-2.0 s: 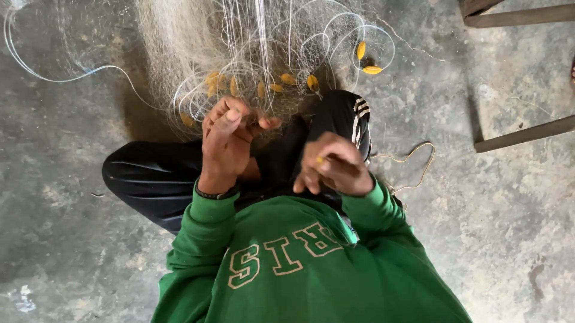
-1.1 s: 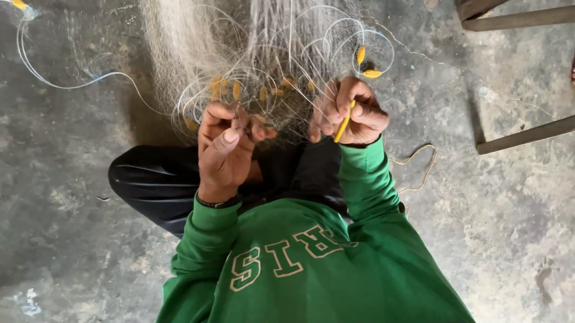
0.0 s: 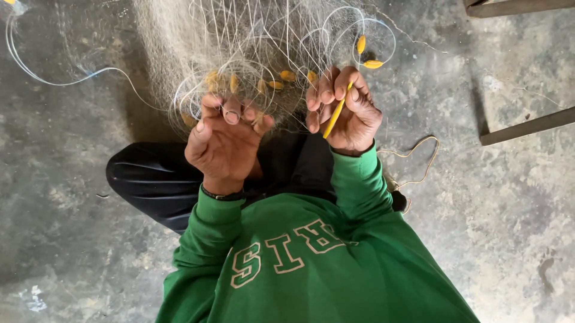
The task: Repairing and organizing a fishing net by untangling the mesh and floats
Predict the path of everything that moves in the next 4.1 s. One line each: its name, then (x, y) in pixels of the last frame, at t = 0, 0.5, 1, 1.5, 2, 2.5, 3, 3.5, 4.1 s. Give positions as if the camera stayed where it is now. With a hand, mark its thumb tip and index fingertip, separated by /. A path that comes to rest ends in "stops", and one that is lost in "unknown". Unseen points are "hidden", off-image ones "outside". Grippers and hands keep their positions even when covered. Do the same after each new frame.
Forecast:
yellow netting needle: (337, 111) (339, 113) (339, 114) (343, 117) (354, 127) (379, 127) (369, 129) (347, 134) (345, 131)
left hand: (202, 127)/(213, 101) (193, 126)/(210, 101) (189, 128)/(208, 101) (204, 125)/(220, 97) (215, 121)/(226, 98) (222, 118)/(226, 95) (254, 109)/(242, 92) (221, 109)/(214, 101) (238, 119)/(215, 109)
right hand: (353, 93)/(341, 97) (356, 95)/(344, 99) (355, 98)/(342, 102) (358, 104)/(345, 107) (369, 114)/(357, 120) (392, 113)/(382, 123) (378, 112)/(369, 124) (353, 117)/(344, 129) (349, 113)/(341, 125)

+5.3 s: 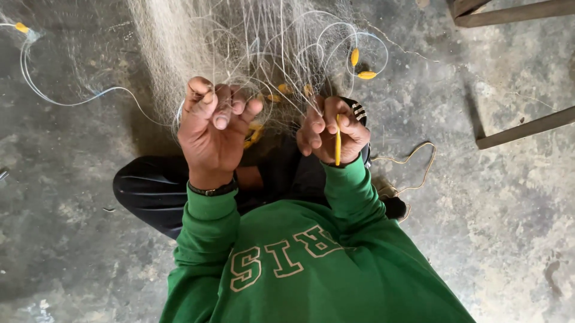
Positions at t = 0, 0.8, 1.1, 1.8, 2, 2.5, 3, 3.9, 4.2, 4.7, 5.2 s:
yellow netting needle: (338, 140) (336, 134) (339, 136) (340, 143) (345, 145) (348, 135) (389, 100) (256, 101) (267, 104) (299, 145) (287, 179)
white fishing net with yellow floats: (243, 66) (241, 64) (241, 65) (233, 63) (236, 63) (242, 66) (234, 64) (211, 65) (213, 63) (216, 66) (222, 66)
left hand: (211, 100)/(207, 94) (200, 104)/(198, 96) (212, 111)/(216, 100) (250, 97)/(226, 94) (251, 92)/(227, 92) (259, 109)/(236, 103) (255, 113)/(233, 113) (257, 118)/(233, 118) (264, 119)/(256, 114) (234, 119)/(212, 119) (251, 126)/(225, 118)
right hand: (344, 120)/(335, 131) (341, 114)/(332, 126) (345, 117)/(335, 127) (348, 121)/(338, 132) (348, 124)/(339, 136) (352, 115)/(344, 126) (424, 87)/(404, 90) (276, 86)/(273, 101) (254, 103)/(232, 111) (285, 155)/(287, 161) (290, 176)/(276, 172)

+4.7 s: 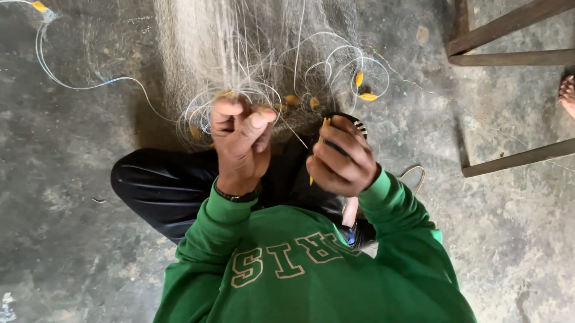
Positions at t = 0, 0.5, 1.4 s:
yellow netting needle: (319, 150) (305, 181) (302, 130)
left hand: (261, 119)/(240, 117) (274, 128)/(252, 117) (281, 129)/(263, 116)
right hand: (305, 157)/(306, 164) (310, 177)/(295, 173) (300, 132)/(303, 123)

